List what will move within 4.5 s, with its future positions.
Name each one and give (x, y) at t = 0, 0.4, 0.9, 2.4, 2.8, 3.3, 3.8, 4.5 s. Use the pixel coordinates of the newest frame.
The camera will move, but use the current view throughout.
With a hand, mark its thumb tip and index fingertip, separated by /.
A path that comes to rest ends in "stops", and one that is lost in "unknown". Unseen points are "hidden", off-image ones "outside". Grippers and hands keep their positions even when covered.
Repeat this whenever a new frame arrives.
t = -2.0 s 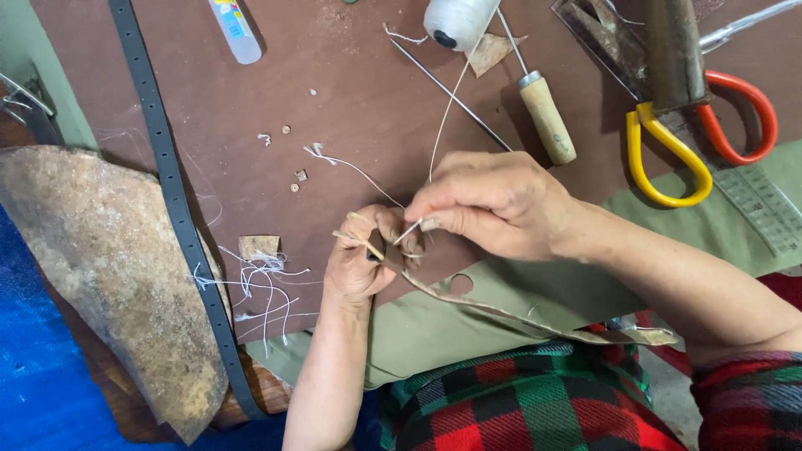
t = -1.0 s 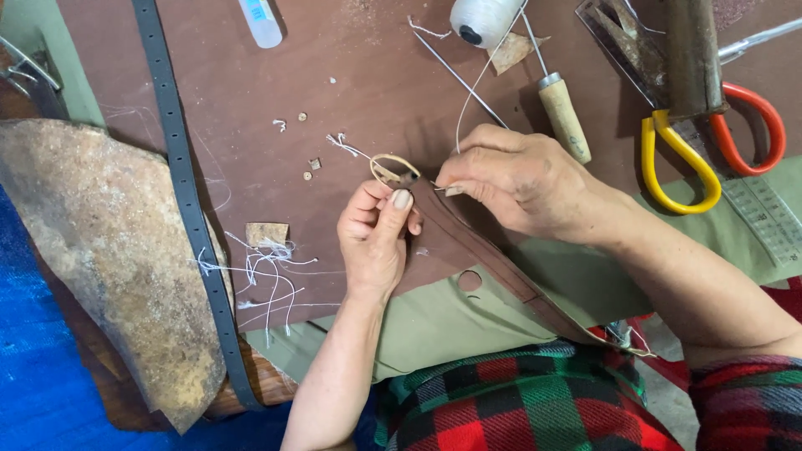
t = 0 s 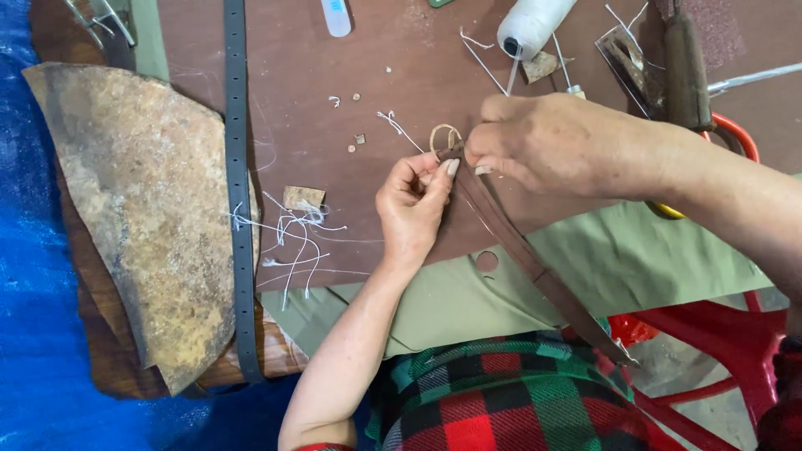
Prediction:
brown leather strap with ring buckle: (523, 254) (534, 263) (551, 267) (554, 246) stops
white thread: (466, 155) (411, 150) (420, 148) (479, 166) (482, 169) (480, 170) (469, 170) (469, 153)
left hand: (448, 166)/(440, 163) (465, 167)/(447, 182) (479, 166)/(458, 186) (471, 166)/(473, 162) (475, 168)/(477, 172) (472, 167)/(472, 172) (444, 163)/(467, 162) (477, 165)/(471, 160)
right hand: (483, 166)/(496, 166) (474, 155)/(486, 164) (475, 170)/(482, 162) (498, 157)/(493, 150) stops

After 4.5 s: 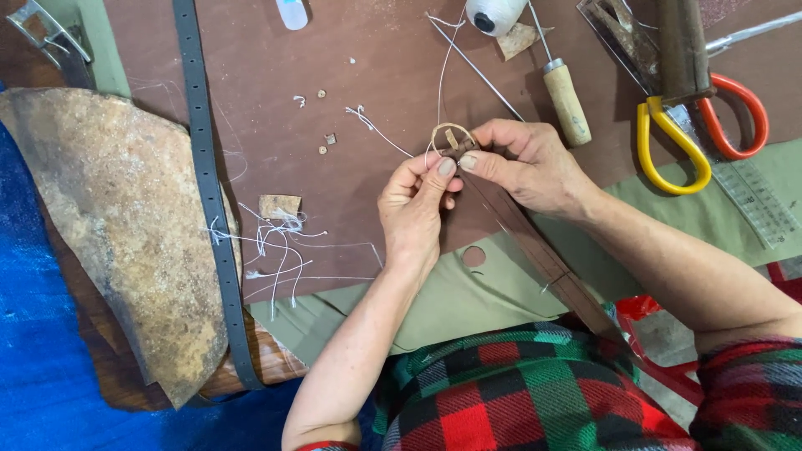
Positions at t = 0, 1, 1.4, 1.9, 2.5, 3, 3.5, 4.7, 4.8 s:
white thread: (436, 150) (467, 165) (470, 165) (474, 161) (481, 168) (468, 168) (472, 163) (466, 170) (464, 170)
left hand: (449, 161)/(443, 155) (445, 164)/(445, 159) (449, 166)/(448, 162) (449, 168)/(448, 165) (459, 172)/(459, 172) (451, 167)/(451, 167) stops
right hand: (459, 152)/(453, 146) (489, 165)/(478, 171) (494, 135)/(492, 143) (511, 107)/(518, 129) (510, 89)/(519, 116) (478, 162)/(494, 134) (504, 107)/(513, 103) (475, 170)/(478, 138) (475, 168)/(480, 136)

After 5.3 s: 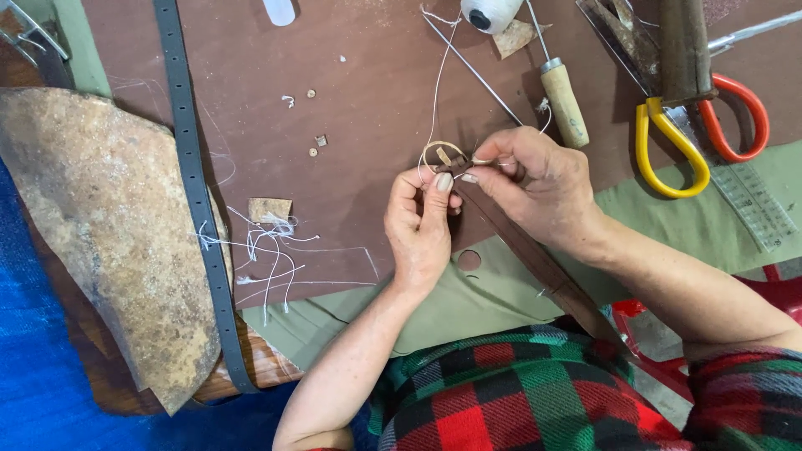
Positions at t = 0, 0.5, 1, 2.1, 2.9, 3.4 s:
white thread: (460, 174) (460, 174) (466, 168) (432, 121) (451, 92) (449, 101)
left hand: (444, 174)/(444, 173) (441, 174)/(441, 172) (439, 175)/(437, 174) (437, 182)/(427, 188) (450, 185)/(451, 196) (437, 203)/(449, 212)
right hand: (479, 167)/(480, 151) (475, 169)/(470, 158) (503, 153)/(520, 153) (432, 204)/(447, 203) (392, 178)/(412, 187) (438, 185)/(434, 199)

